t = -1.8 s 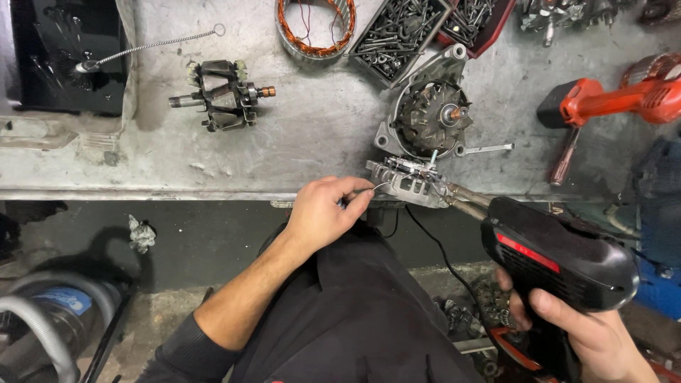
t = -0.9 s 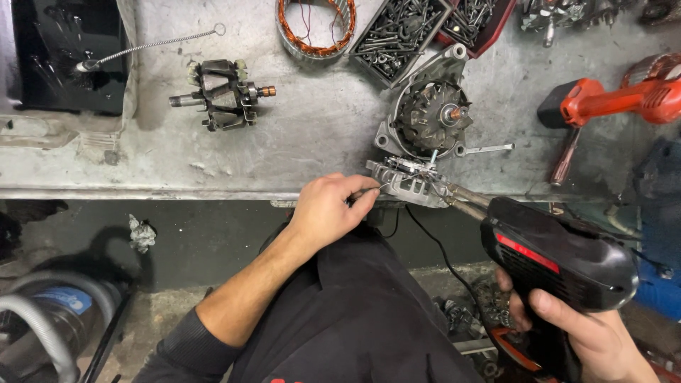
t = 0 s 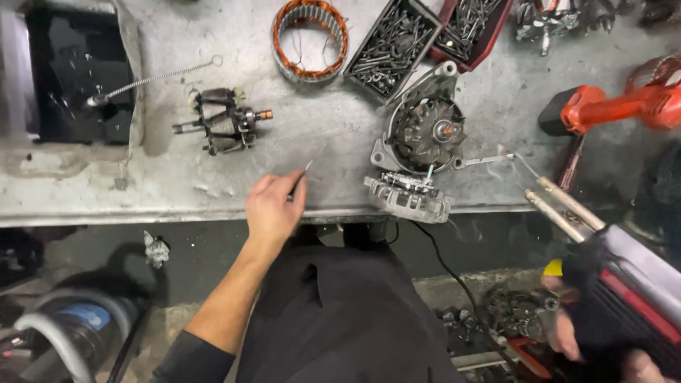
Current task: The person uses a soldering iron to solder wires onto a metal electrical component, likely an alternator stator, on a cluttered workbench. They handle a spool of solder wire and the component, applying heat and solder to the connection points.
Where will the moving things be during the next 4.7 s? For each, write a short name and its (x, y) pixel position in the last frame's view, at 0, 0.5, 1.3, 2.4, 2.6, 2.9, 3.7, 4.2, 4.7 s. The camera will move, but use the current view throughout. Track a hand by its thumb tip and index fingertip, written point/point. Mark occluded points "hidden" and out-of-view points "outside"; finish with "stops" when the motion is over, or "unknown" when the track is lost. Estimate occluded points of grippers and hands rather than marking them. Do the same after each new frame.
black soldering gun: (628, 298) (584, 297) (544, 283) (526, 338) (531, 342) (540, 334) (571, 287) (574, 265) (571, 263)
blue spool of solder wire: (292, 193) (279, 185) stops
silver alternator housing with rectifier: (408, 197) (408, 197) (399, 216) (428, 275) (431, 264) (427, 251) (403, 207) (412, 201) (397, 208)
left hand: (305, 180)/(303, 173) (337, 195)/(324, 168) (389, 232)/(362, 193) (383, 317)/(369, 238) (400, 325)/(387, 236) (420, 283)/(382, 217) (424, 219)/(362, 196) (438, 204)/(367, 189) (419, 213)/(354, 199)
right hand: (613, 363)/(544, 285) (567, 330)/(538, 270) (530, 313)/(508, 260) (507, 367)/(496, 302) (511, 369)/(498, 310) (524, 359)/(513, 301) (562, 316)/(534, 268) (569, 298)/(536, 248) (568, 296)/(533, 247)

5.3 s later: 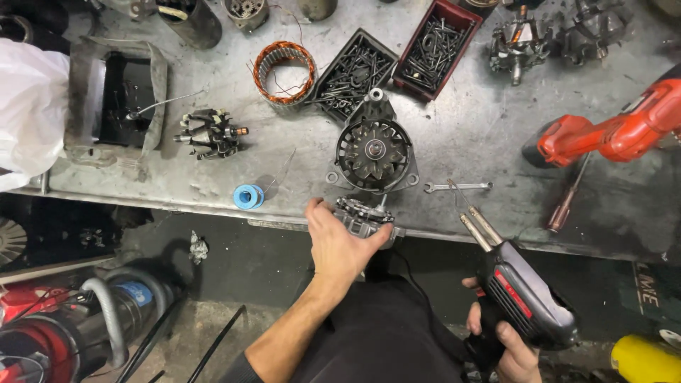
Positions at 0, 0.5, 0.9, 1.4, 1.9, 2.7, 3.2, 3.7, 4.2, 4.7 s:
black soldering gun: (519, 296) (513, 295) (505, 286) (466, 197) (468, 181) (501, 249) (498, 279) (486, 286) stops
silver alternator housing with rectifier: (364, 220) (370, 215) (372, 215) (366, 224) (367, 220) (369, 224) (376, 228) (373, 224) (374, 226) (384, 221)
left hand: (386, 226)/(328, 203) (390, 221)/(342, 195) (394, 231)/(337, 198) (388, 252)/(340, 211) (387, 250)/(342, 211) (380, 259)/(343, 206) (363, 254)/(361, 218) (339, 234)/(351, 202) (339, 240)/(355, 206) (347, 226)/(358, 206)
right hand: (503, 325)/(491, 273) (496, 323)/(486, 275) (468, 299)/(481, 256) (432, 223)/(448, 179) (434, 206)/(454, 162) (457, 264)/(466, 232) (456, 296)/(484, 253) (445, 302)/(471, 258) (441, 299)/(469, 256) (446, 304)/(466, 262)

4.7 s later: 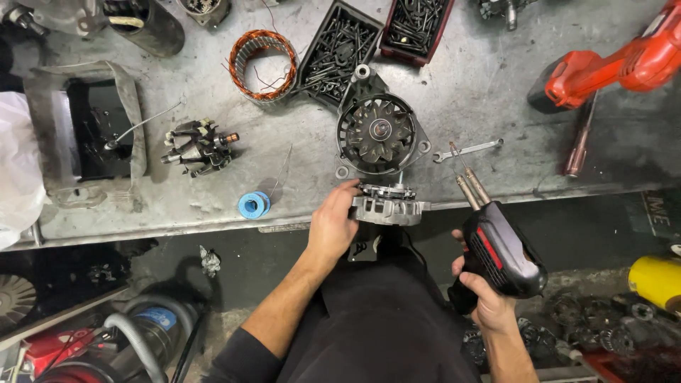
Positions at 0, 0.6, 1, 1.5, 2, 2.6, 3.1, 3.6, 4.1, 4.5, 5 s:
black soldering gun: (500, 251) (497, 251) (530, 259) (592, 256) (583, 254) (579, 262) (574, 265) (561, 251) (559, 248) (561, 246) (565, 242)
blue spool of solder wire: (254, 204) (254, 204) (254, 204) (275, 208) (332, 240) (361, 203) (357, 186) (353, 189) (350, 194) hidden hidden
silver alternator housing with rectifier: (386, 205) (389, 204) (404, 197) stops
left hand: (349, 215)/(356, 193) (363, 216)/(360, 190) (349, 222)/(348, 194) (278, 208)/(264, 192) (299, 204)/(314, 210) (347, 180)/(359, 169) (364, 181)/(364, 172) (362, 183)/(365, 174) (363, 190)/(364, 181) (364, 190)/(367, 180) (364, 193)/(370, 180)
right hand: (461, 275)/(475, 230) (460, 276)/(476, 229) (494, 289)/(497, 240) (592, 292)/(558, 242) (588, 298)/(538, 252) (578, 314)/(531, 261) (581, 307)/(538, 251) (571, 292)/(532, 240) (565, 288)/(531, 238) stops

